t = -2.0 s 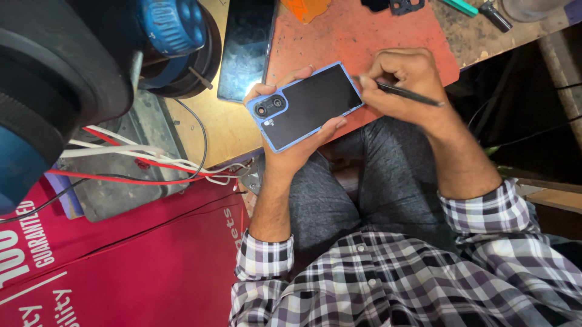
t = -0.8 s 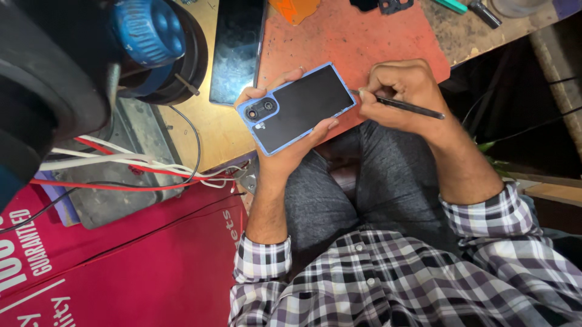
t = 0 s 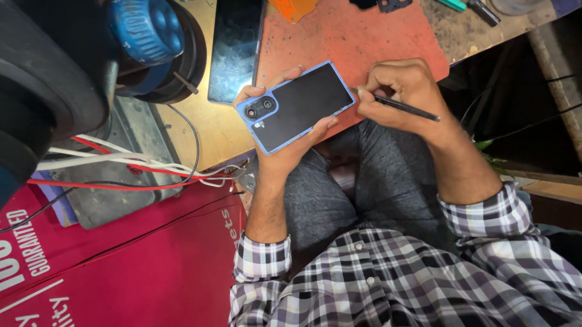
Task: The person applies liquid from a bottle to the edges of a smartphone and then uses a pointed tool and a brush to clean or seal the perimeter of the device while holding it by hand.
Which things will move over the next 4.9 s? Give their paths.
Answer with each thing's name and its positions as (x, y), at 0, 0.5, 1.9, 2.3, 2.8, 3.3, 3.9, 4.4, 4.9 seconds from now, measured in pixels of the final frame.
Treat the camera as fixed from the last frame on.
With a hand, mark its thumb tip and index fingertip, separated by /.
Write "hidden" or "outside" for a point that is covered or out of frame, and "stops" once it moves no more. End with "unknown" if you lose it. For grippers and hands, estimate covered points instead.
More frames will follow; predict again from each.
thin black pointed tool: (395, 104) (402, 105) (394, 101) (393, 101) (396, 101) (390, 97) (374, 83) stops
right hand: (360, 92)/(376, 99) (366, 96)/(384, 101) (361, 91)/(377, 97) (362, 91)/(377, 96) (361, 90)/(375, 96) (355, 87)/(369, 92) (344, 76)/(350, 77) stops

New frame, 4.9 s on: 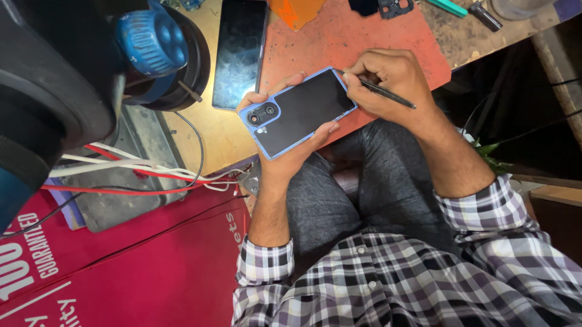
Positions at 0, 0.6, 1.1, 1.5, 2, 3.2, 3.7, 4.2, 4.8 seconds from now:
thin black pointed tool: (376, 89) (379, 88) (392, 103) (397, 115) (403, 117) (384, 103) stops
left hand: (337, 127)/(273, 92) (338, 126)/(275, 91) (337, 127)/(273, 92) (335, 125)/(272, 92) (336, 126)/(274, 92) (338, 119)/(278, 106) stops
right hand: (345, 79)/(354, 78) (349, 80)/(361, 87) (360, 97)/(374, 102) (365, 105)/(381, 112) (365, 106)/(380, 111) (357, 89)/(362, 86) (359, 92)/(365, 93) (356, 93)/(366, 94) (357, 91)/(364, 90)

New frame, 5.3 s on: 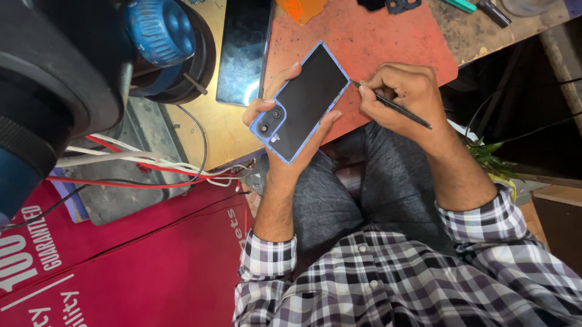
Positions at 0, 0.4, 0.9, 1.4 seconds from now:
thin black pointed tool: (391, 104) (382, 90) (380, 85) (374, 70)
right hand: (362, 89)/(370, 89) (352, 80)/(359, 81) (352, 77)/(359, 83) (340, 67)/(350, 73)

